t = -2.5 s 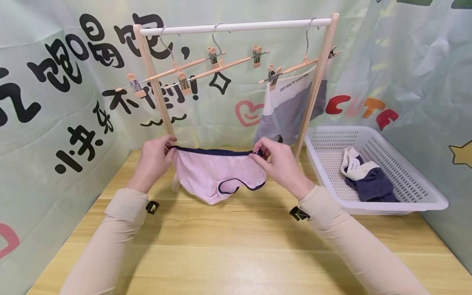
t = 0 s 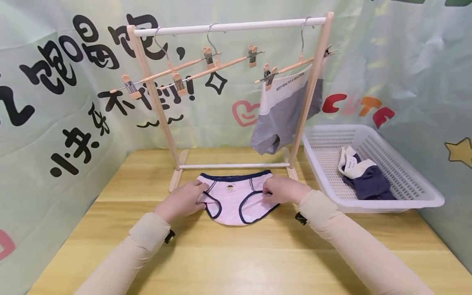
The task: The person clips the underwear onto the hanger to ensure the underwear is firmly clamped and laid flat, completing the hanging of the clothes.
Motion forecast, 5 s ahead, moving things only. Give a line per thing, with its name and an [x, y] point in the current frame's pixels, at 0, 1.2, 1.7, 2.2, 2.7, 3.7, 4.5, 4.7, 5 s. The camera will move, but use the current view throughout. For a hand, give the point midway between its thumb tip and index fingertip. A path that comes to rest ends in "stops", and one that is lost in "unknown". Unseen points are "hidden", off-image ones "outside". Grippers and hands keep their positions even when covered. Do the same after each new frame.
pink underwear with navy trim: [233, 199] [232, 202] [232, 202] [232, 202] [234, 204] [235, 210] [236, 205] stops
left hand: [211, 200] [215, 224] [196, 201] [194, 186] [208, 191] [207, 187] [206, 176] [205, 178] [201, 185]
right hand: [269, 201] [254, 222] [256, 230] [263, 229] [256, 194] [265, 181] [273, 172] [271, 170] [268, 184]

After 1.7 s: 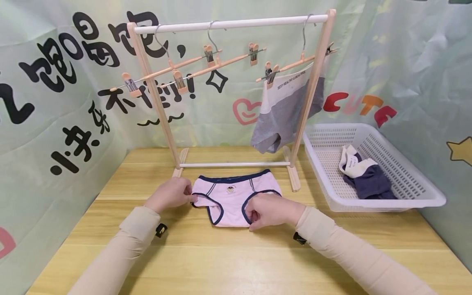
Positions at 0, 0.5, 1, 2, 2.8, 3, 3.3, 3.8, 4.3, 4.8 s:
left hand: [196, 199] [194, 185] [208, 190] [207, 186] [207, 174] [206, 177] [201, 183] [200, 184] [191, 168] [173, 94]
right hand: [256, 229] [263, 228] [257, 193] [266, 180] [274, 171] [272, 169] [268, 183] [270, 187] [267, 184] [269, 180]

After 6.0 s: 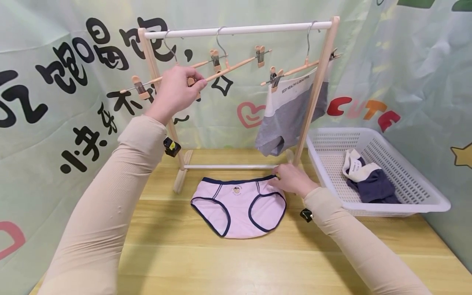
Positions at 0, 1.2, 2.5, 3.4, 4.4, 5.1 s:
wooden clip hanger: [226, 70] [208, 64] [199, 143] [230, 168] [240, 174] [242, 175]
left hand: [210, 82] [189, 84] [179, 156] [213, 171] [224, 176] [202, 175]
right hand: [275, 182] [275, 187] [270, 192] [247, 171] [269, 173] [238, 177]

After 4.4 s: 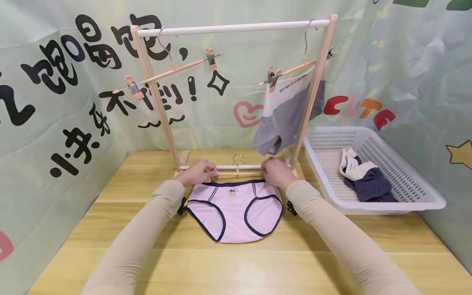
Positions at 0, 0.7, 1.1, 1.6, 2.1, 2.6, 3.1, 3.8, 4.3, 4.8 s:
left hand: [221, 177] [199, 176] [202, 185] [199, 184] [199, 185] [199, 184] [198, 183] [197, 180] stops
right hand: [267, 173] [236, 177] [213, 176] [210, 175] [211, 173] [209, 174] [208, 166] [203, 167] stops

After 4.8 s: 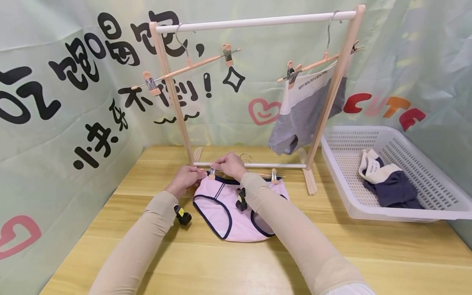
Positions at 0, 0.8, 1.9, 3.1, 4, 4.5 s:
left hand: [210, 176] [206, 181] [265, 172] [275, 165] stops
right hand: [215, 165] [220, 168] [287, 185] [285, 184] [283, 177] [283, 177]

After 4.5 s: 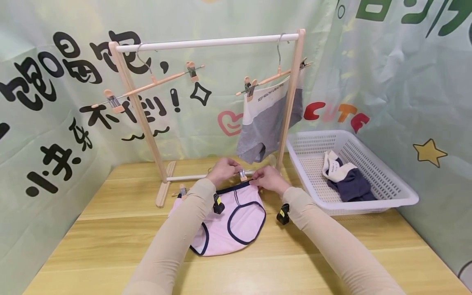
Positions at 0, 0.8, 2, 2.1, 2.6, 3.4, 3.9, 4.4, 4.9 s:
pink underwear with navy trim: [218, 221] [218, 221] [220, 221] [220, 221] [220, 221] [219, 219] [212, 207] [203, 190] [195, 170]
wooden clip hanger: [213, 184] [214, 185] [216, 185] [215, 185] [215, 185] [211, 182] [203, 170] [193, 156] [188, 136]
left hand: [246, 169] [246, 169] [210, 173] [204, 175] [202, 187] [201, 189] [191, 176] [180, 162] [174, 141]
right hand: [255, 183] [254, 179] [257, 184] [257, 184] [258, 185] [258, 181] [268, 153] [294, 126] [293, 114]

